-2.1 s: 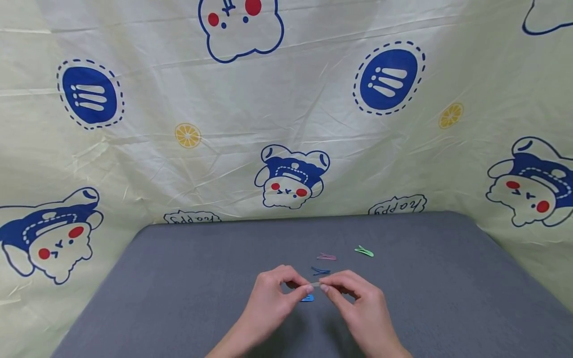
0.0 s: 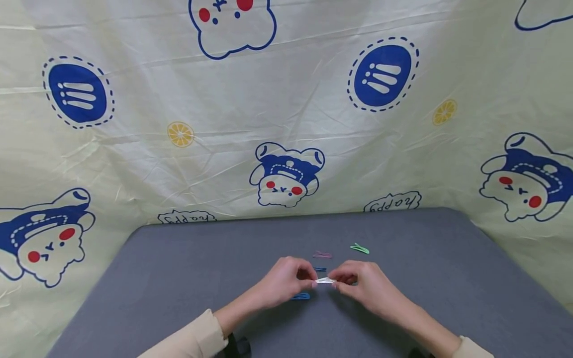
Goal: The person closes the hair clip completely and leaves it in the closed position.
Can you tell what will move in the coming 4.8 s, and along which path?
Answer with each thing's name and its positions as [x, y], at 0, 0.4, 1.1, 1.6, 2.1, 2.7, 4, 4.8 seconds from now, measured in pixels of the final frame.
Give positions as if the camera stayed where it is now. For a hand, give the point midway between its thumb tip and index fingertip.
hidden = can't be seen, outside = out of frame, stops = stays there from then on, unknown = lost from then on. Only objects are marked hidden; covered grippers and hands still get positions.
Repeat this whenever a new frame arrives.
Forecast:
white hair clip: [325, 280] [326, 287] [328, 293] stops
left hand: [327, 282] [327, 288] [330, 293] [330, 295] [324, 283] [312, 264] [311, 265] [308, 260]
right hand: [339, 282] [339, 285] [342, 290] [343, 292] [343, 279] [335, 265] [328, 266] [327, 260]

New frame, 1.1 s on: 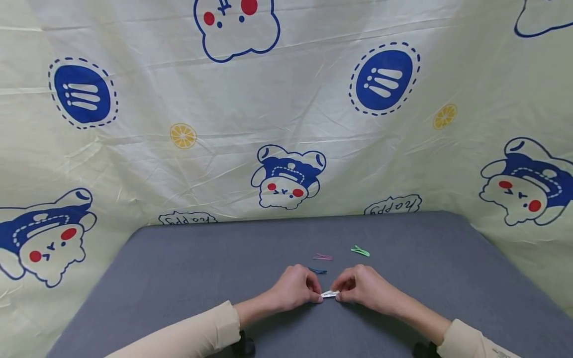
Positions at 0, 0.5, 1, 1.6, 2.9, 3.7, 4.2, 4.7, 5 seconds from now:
blue hair clip: [318, 271] [318, 271] [318, 271] [318, 271] [315, 271] [314, 264] [311, 262] stops
left hand: [330, 296] [331, 297] [325, 286] [313, 266] [312, 267] [309, 262] [307, 259] [303, 259] [299, 262]
right hand: [343, 292] [344, 294] [344, 281] [336, 268] [329, 269] [328, 262] [325, 259] stops

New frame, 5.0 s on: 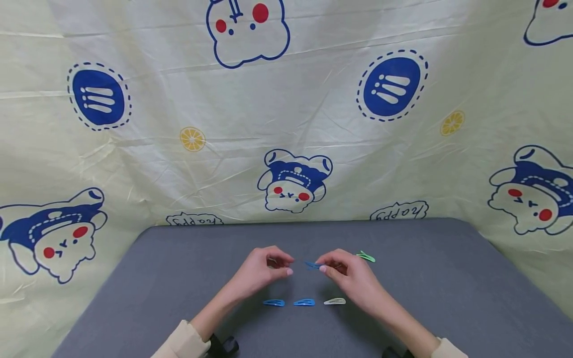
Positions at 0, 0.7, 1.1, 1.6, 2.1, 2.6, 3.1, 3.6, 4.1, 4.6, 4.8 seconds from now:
blue hair clip: [313, 266] [313, 284] [313, 290] [312, 294] [309, 298] [310, 300] [310, 299] [308, 298] [306, 295] [301, 294] [298, 297]
left hand: [304, 265] [302, 282] [306, 291] [317, 294] [316, 296] [315, 299] [314, 299] [311, 300] [309, 296] [303, 296] [298, 302]
right hand: [328, 265] [328, 284] [329, 289] [327, 292] [325, 295] [325, 296] [325, 296] [324, 295] [319, 291] [313, 293] [310, 297]

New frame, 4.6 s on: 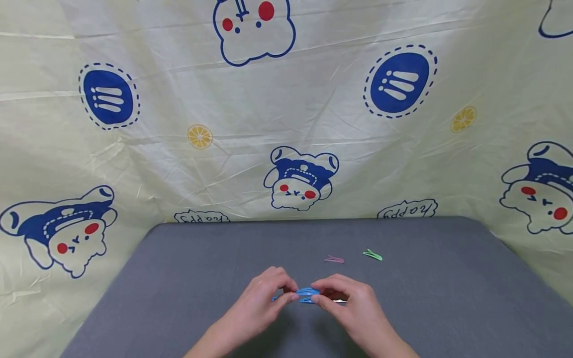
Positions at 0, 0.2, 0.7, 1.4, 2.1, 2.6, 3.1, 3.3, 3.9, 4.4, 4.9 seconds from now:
blue hair clip: [307, 291] [304, 295] [292, 304] [281, 311] [279, 316] stops
left hand: [309, 294] [304, 300] [293, 305] [282, 309] [280, 314] [279, 315] [286, 281] [294, 274] [312, 260] [327, 256] [328, 256]
right hand: [319, 291] [316, 295] [305, 305] [296, 313] [294, 317] [296, 317] [312, 297] [326, 291] [355, 270] [350, 258] [347, 259]

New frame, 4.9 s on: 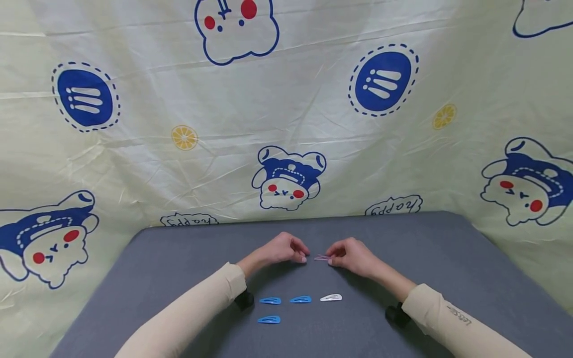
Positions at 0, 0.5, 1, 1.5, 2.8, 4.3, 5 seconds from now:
pink hair clip: [323, 258] [324, 258] [323, 251] [319, 250] [309, 257] [302, 292] [302, 292]
left hand: [317, 254] [316, 256] [313, 251] [309, 249] [302, 257] [310, 292] [307, 295]
right hand: [336, 257] [336, 256] [336, 250] [333, 249] [324, 255] [319, 290] [318, 289]

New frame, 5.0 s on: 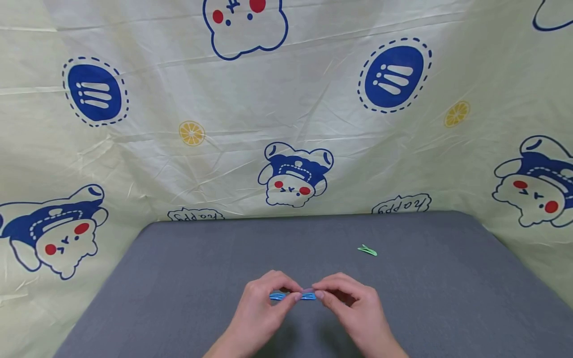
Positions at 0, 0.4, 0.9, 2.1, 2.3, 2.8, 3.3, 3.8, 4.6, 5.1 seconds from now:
pink hair clip: [308, 290] [309, 296] [309, 290] [309, 295] [310, 295] [310, 296] [310, 299] [308, 304] [308, 310] [309, 311]
left hand: [313, 293] [314, 295] [310, 292] [314, 300] [312, 300] [311, 298] [311, 300] [309, 304] [310, 310] [311, 312]
right hand: [324, 288] [324, 292] [325, 284] [322, 291] [322, 292] [323, 295] [324, 300] [323, 303] [324, 309] [324, 309]

